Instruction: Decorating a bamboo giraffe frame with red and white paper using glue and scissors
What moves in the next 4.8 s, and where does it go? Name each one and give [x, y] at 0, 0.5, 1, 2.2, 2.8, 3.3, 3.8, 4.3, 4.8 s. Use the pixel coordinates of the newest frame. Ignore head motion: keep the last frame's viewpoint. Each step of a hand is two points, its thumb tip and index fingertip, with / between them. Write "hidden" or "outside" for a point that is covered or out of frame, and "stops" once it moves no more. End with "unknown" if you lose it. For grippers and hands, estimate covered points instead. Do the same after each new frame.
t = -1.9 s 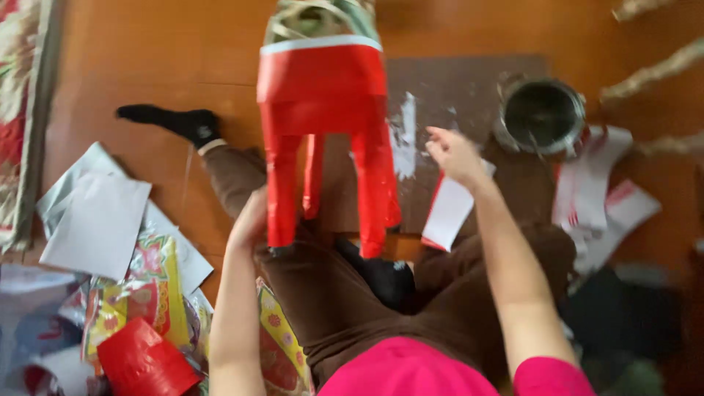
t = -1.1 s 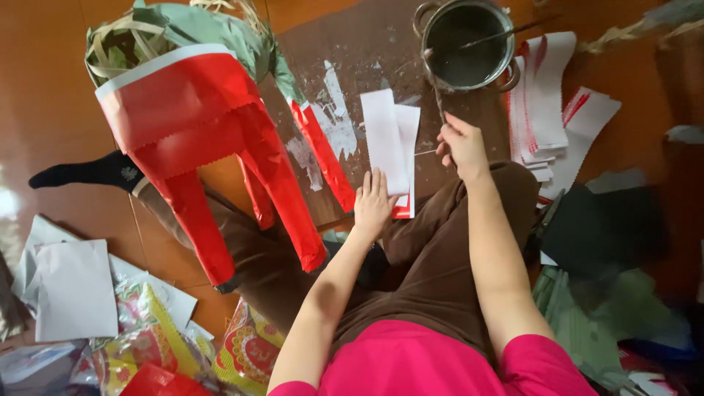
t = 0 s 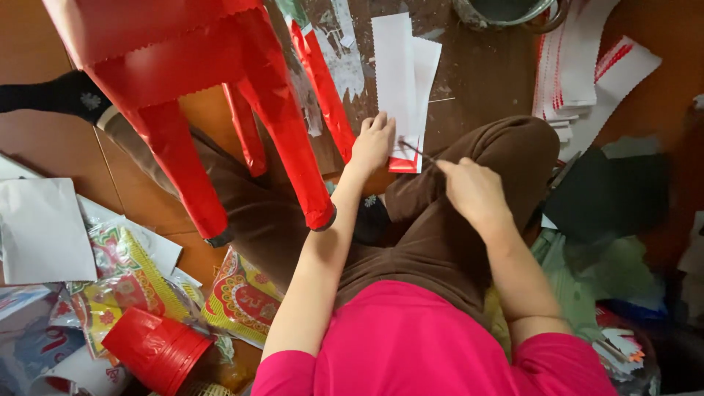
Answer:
paper-covered bamboo giraffe frame: [181, 55] [181, 55] [181, 55] [181, 55] [181, 55] [181, 55] [139, 4] [168, 8] outside
glue brush stick: [424, 155] [421, 123] [387, 53] [489, 34] stops
red and white paper strip: [394, 82] [388, 80] [386, 94] [353, 107] [282, 93] outside outside outside outside
left hand: [384, 141]/[393, 119] [390, 147]/[392, 121] [403, 163]/[389, 136] [351, 131]/[350, 128] [187, 174]/[177, 172] outside outside outside [225, 191]/[186, 128]
right hand: [456, 177]/[438, 167] [452, 148]/[436, 136] [411, 84]/[400, 70] [428, 94]/[404, 59] [337, 44]/[348, 38] outside outside outside [294, 179]/[289, 102]

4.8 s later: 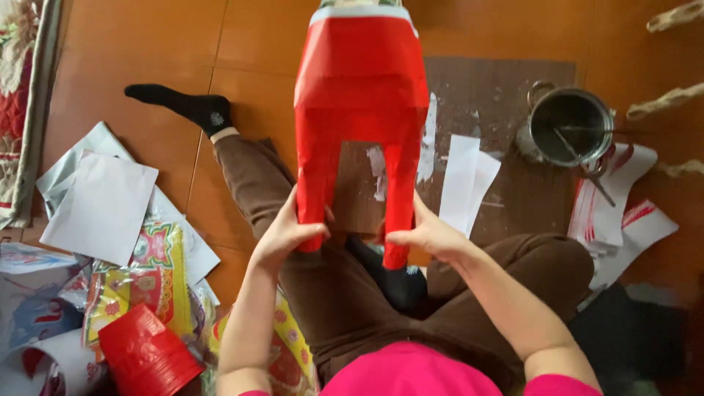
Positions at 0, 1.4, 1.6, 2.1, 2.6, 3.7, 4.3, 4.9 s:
paper-covered bamboo giraffe frame: [361, 88] [386, 146] [390, 142] [396, 148] [350, 113] stops
glue brush stick: [584, 166] [584, 166] [584, 166] [584, 166] [584, 166] [469, 160] [452, 236] [464, 180]
red and white paper strip: [459, 185] [459, 185] [459, 185] [463, 177] [437, 188] [438, 187] [435, 186] [431, 185]
left hand: [326, 235]/[309, 175] [339, 229]/[331, 209] [392, 226]/[384, 210] [393, 238]/[389, 230] [434, 233]/[414, 221] [436, 218]/[431, 213] [424, 219]/[421, 220] [430, 220]/[425, 220]
right hand: [390, 243]/[400, 180] [407, 205]/[415, 186] [409, 194]/[414, 178] [439, 222]/[443, 214] [506, 195]/[502, 178] [486, 199]/[483, 184] [472, 277]/[464, 259] [471, 225]/[469, 206]

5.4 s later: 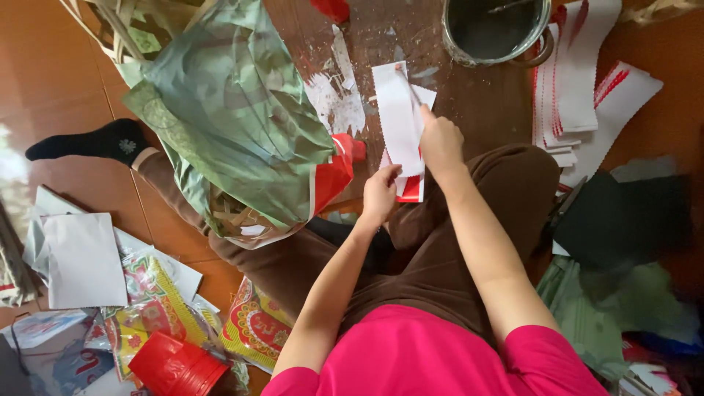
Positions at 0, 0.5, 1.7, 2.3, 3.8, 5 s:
paper-covered bamboo giraffe frame: [236, 116] [236, 116] [236, 116] [236, 116] [282, 119] [262, 115]
glue brush stick: [412, 91] [477, 72] [509, 62] stops
red and white paper strip: [397, 119] [389, 146] [296, 198] [299, 189] [323, 190] [293, 195]
left hand: [392, 184]/[402, 166] [394, 182]/[400, 181] [210, 192]/[216, 188] [212, 159]/[227, 161] [289, 177]/[266, 154] [346, 197]/[346, 190]
right hand: [430, 125]/[418, 106] [493, 86]/[478, 75] [346, 158]/[347, 156] [330, 143]/[336, 146] [364, 156]/[354, 139] [439, 113]/[446, 125]

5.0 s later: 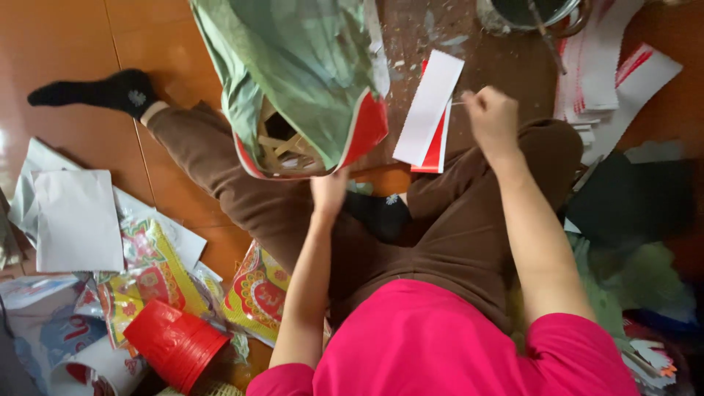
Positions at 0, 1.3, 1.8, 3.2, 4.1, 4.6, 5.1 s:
paper-covered bamboo giraffe frame: [295, 77] [260, 55] stops
glue brush stick: [547, 36] [420, 94] [422, 153] [496, 18] [471, 72] stops
red and white paper strip: [429, 107] [398, 116] [398, 106] [398, 113] [311, 202] [271, 162] [283, 153]
left hand: [361, 179]/[362, 171] [415, 171]/[392, 155] [377, 175]/[392, 150] [388, 179]/[395, 157] [264, 221]/[267, 220] [202, 154]/[209, 151] [216, 130]/[236, 135]
right hand: [464, 96]/[470, 108] [450, 124]/[435, 111] [458, 179]/[441, 167] [505, 68]/[503, 54] [393, 153]/[395, 147] [363, 119]/[372, 126] [350, 114]/[340, 119]

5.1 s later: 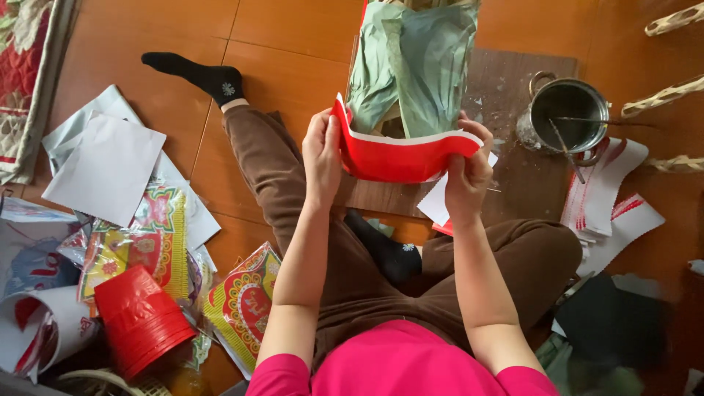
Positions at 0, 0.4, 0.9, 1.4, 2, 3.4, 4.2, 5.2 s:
paper-covered bamboo giraffe frame: [411, 72] [411, 72] [411, 72] [406, 78] [401, 93] stops
glue brush stick: [567, 151] [567, 151] [567, 151] [567, 151] [567, 151] [535, 136] [467, 189] [461, 182]
red and white paper strip: [401, 157] [403, 158] [400, 157] [397, 155] [375, 162] stops
red and white paper strip: [438, 200] [438, 200] [438, 200] [438, 200] [473, 170] [448, 160] stops
left hand: [335, 118]/[346, 128] [342, 115]/[348, 128] [346, 120]/[351, 124] [335, 137]/[344, 97] [313, 152]/[312, 136] [430, 218]/[424, 194] [411, 203]/[426, 193] [418, 219]/[422, 197]
right hand: [453, 147]/[440, 148] [451, 147]/[447, 144] [455, 149]/[474, 103] [459, 125]/[473, 76] [462, 155]/[466, 133] [521, 174]/[522, 162] [480, 223]/[467, 209] [474, 218]/[465, 203]

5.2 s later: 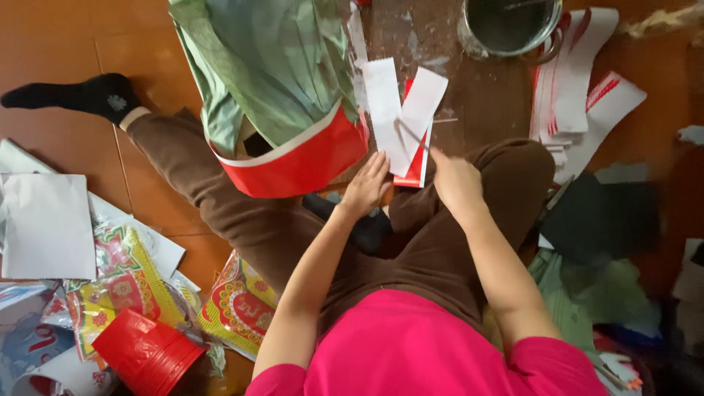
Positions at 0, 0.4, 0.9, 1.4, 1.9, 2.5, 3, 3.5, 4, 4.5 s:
paper-covered bamboo giraffe frame: [275, 82] [275, 82] [275, 82] [275, 82] [275, 82] [275, 82] [275, 82] [275, 82] [233, 41] [239, 46]
glue brush stick: [414, 135] [388, 83] [415, 96] [481, 61] [494, 59] stops
red and white paper strip: [297, 163] [297, 163] [297, 163] [297, 163] [297, 163] [297, 163] [297, 163] [297, 163] [275, 163] [282, 162]
red and white paper strip: [387, 116] [386, 115] [386, 118] [389, 131] [365, 186] [266, 110] [278, 95] [287, 106] [280, 109] [281, 108]
left hand: [392, 182]/[389, 157] [395, 184]/[388, 155] [393, 184]/[389, 158] [388, 163]/[390, 160] [356, 198]/[356, 194] [141, 138]/[150, 135] [159, 87]/[194, 109] [209, 93]/[223, 105] [195, 104]/[201, 83] [209, 132]/[210, 90]
right hand: [444, 166]/[432, 151] [416, 115]/[403, 99] [418, 103]/[416, 93] [494, 86]/[474, 75] [423, 145]/[401, 123] [387, 70]/[383, 93] [358, 80]/[359, 117] [332, 97]/[345, 106] [335, 95]/[343, 46] [335, 118]/[336, 60]

